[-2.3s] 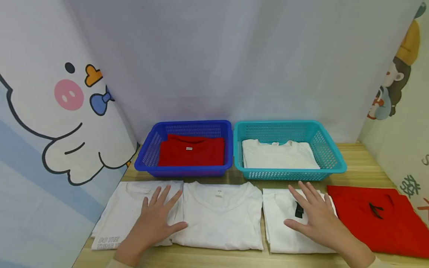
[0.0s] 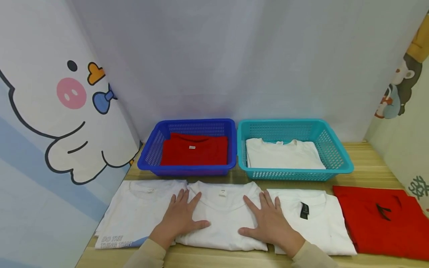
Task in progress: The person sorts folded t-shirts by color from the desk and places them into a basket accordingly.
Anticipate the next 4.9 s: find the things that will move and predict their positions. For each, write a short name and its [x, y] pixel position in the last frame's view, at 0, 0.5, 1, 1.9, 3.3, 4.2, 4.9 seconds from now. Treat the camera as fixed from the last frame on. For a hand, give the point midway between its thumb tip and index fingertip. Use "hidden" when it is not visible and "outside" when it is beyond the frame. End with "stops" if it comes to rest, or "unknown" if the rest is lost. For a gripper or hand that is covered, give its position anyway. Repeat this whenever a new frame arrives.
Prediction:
plain white t-shirt with white label: [223, 217] [223, 216] [223, 216] [225, 221] [265, 176] [290, 135] [289, 144]
left hand: [203, 203] [204, 203] [200, 201] [196, 202] [224, 160] [251, 125] [254, 133]
right hand: [237, 208] [237, 207] [243, 199] [245, 202] [291, 161] [308, 121] [304, 132]

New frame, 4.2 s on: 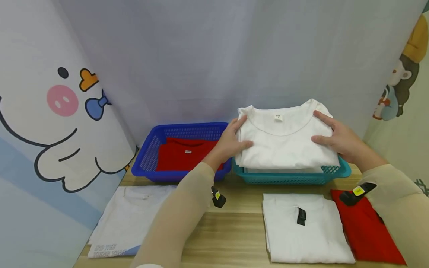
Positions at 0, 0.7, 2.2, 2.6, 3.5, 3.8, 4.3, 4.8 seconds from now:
plain white t-shirt with white label: [285, 138] [284, 148] [282, 154] stops
left hand: [245, 128] [249, 136] [254, 139] [253, 139] [203, 168] [201, 194] [233, 213] [263, 218]
right hand: [303, 124] [300, 135] [296, 140] [299, 138] [319, 154] [325, 183] [315, 210] [308, 218]

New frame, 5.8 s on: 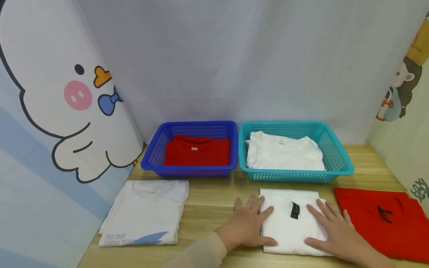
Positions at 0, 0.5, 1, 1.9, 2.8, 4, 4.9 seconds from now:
white t-shirt with black tag: [295, 221] [278, 217] [265, 215] [257, 214] [258, 214] [263, 219] [283, 164]
left hand: [270, 217] [255, 215] unknown
right hand: [297, 217] [282, 213] [270, 211] [270, 203] [267, 202] [266, 204] [291, 154]

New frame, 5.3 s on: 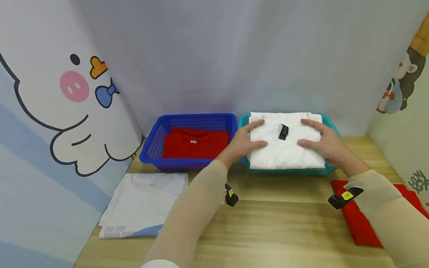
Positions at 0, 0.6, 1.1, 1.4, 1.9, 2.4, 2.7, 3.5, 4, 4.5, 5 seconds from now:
white t-shirt with blue print: [144, 205] [144, 205] [144, 205] [144, 205] [144, 205] [144, 205] [144, 205] [144, 205] [144, 205] [147, 203] [154, 205]
left hand: [261, 131] [262, 129] [261, 131] [263, 131] [263, 132] [262, 132] [253, 137] [200, 179] [158, 188] [150, 191] [155, 195]
right hand: [292, 130] [291, 127] [289, 131] [289, 132] [289, 132] [291, 133] [293, 136] [259, 181] [219, 190] [191, 196] [183, 198]

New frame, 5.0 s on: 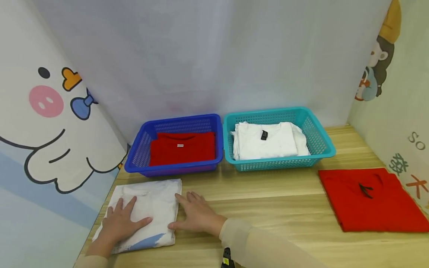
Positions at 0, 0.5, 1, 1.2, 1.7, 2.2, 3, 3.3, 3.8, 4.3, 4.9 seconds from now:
white t-shirt with blue print: [142, 214] [153, 217] [156, 220] [155, 221] [157, 220] [159, 223] [167, 223] [170, 222] [189, 218] [220, 195] [253, 148]
left hand: [144, 203] [154, 205] [146, 209] [144, 209] [147, 209] [145, 208] [148, 214] [150, 212] [164, 207] [190, 184] [223, 141]
right hand: [172, 204] [173, 205] [174, 205] [173, 205] [175, 205] [177, 202] [183, 201] [188, 199] [209, 194] [239, 174] [270, 134]

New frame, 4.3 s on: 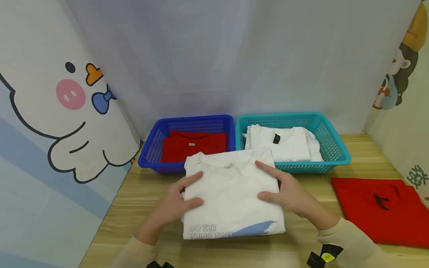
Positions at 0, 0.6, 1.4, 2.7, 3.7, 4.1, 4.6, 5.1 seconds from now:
white t-shirt with blue print: [232, 195] [266, 151] [282, 131] [282, 142] stops
left hand: [202, 183] [236, 142] [253, 123] [253, 130] [232, 155] [246, 181] [286, 199] [321, 213]
right hand: [252, 175] [284, 137] [295, 119] [293, 128] [321, 144] [365, 171] [376, 186] [373, 193]

